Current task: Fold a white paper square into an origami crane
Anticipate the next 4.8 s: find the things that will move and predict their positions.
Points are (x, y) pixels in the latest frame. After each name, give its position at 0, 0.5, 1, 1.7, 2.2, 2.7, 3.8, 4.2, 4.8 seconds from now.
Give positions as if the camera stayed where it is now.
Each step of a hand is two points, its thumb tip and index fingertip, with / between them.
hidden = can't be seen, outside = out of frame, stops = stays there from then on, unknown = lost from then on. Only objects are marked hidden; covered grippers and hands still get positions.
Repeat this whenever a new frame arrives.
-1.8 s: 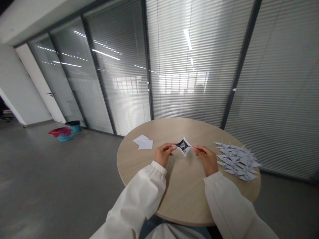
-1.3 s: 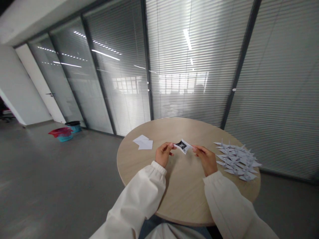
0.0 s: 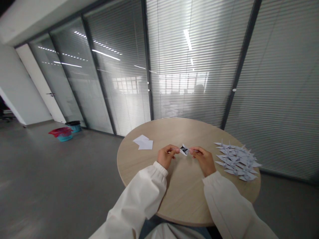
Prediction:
left hand: (179, 149)/(179, 150) (179, 149)/(177, 142) (181, 150)/(180, 148) (180, 152)/(181, 146) (178, 150)/(177, 143) (177, 148)/(178, 145) (178, 149)/(178, 146) (178, 149)/(178, 148) (180, 151)/(180, 143)

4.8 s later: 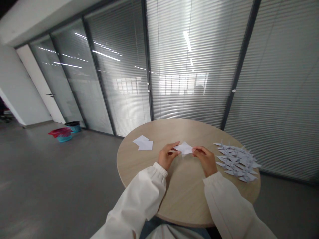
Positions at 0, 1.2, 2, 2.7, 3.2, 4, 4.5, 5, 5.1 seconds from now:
left hand: (180, 152)/(180, 144) (179, 150)/(178, 146) (179, 150)/(178, 149) (175, 147)/(174, 146) (170, 144)/(169, 144) (181, 151)/(180, 150) (177, 148)/(177, 147) (175, 146)/(175, 147) (175, 146)/(176, 147)
right hand: (194, 149)/(193, 148) (190, 153)/(189, 152) (191, 151)/(193, 150) (195, 150)/(196, 148) (197, 149)/(198, 147) (190, 153)/(188, 152) (191, 150)/(190, 151) (194, 150)/(194, 144) (192, 151)/(191, 145)

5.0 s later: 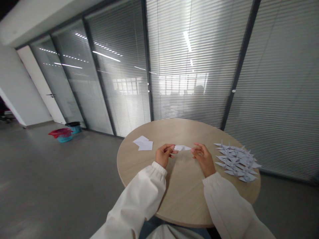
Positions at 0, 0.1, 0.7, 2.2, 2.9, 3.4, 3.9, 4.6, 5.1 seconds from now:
partly folded white origami paper: (182, 148) (182, 148) (183, 151) (183, 158) (184, 156) (185, 155) (185, 160) (182, 154) (181, 155)
left hand: (175, 146)/(175, 147) (175, 146)/(175, 147) (176, 147)/(178, 148) (183, 156)/(180, 147) (182, 157)/(182, 150) (178, 151)/(179, 147) (184, 157)/(182, 147) (181, 153)/(178, 144) (177, 148)/(178, 143)
right hand: (193, 150)/(194, 145) (192, 151)/(191, 146) (189, 153)/(188, 150) (188, 154)/(188, 153) (189, 155)/(189, 152) (192, 154)/(193, 154) (190, 155)/(190, 155) (188, 155)/(189, 151) (187, 157)/(186, 151)

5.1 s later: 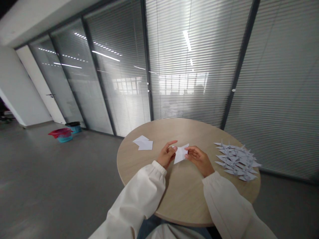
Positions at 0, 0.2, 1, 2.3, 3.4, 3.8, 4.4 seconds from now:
left hand: (177, 148)/(177, 142) (175, 146)/(176, 140) (179, 151)/(181, 148) (179, 151)/(181, 149) (183, 147)/(183, 148) (182, 148)/(182, 148) (186, 157)/(184, 149)
right hand: (187, 156)/(186, 150) (188, 154)/(188, 149) (189, 152)/(187, 148) (189, 152)/(186, 151) (186, 148)/(186, 148) (185, 149)/(185, 148) (184, 151)/(185, 150)

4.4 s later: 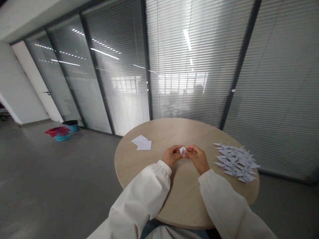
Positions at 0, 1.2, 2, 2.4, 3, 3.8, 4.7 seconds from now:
left hand: (187, 157)/(184, 148) (184, 154)/(183, 153) (185, 156)/(185, 157) (186, 156)/(185, 160) (187, 158)/(185, 160) (183, 151)/(183, 149) (184, 152)/(185, 150)

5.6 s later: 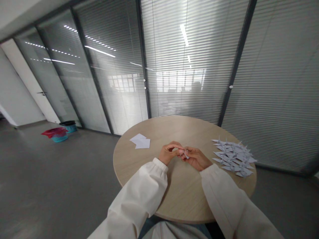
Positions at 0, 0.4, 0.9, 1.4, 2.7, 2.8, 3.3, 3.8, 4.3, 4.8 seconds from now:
partly folded white origami paper: (185, 154) (183, 155) (178, 154) (179, 155) (179, 154) (179, 153) (178, 152) (179, 149) stops
left hand: (183, 152)/(183, 150) (183, 152)/(181, 152) (180, 146)/(177, 148) (180, 147)/(179, 150) (180, 147)/(181, 151) (179, 147)/(181, 151) (178, 146)/(180, 149) (183, 149)/(182, 148) (180, 146)/(182, 148) (182, 149)/(183, 151)
right hand: (185, 153)/(182, 153) (183, 154)/(181, 155) (179, 152)/(175, 153) (179, 152)/(176, 155) (178, 154)/(178, 158) (177, 156)/(178, 159) (177, 156)/(177, 158) (178, 154)/(177, 156) (181, 149)/(177, 153) (184, 147)/(181, 151)

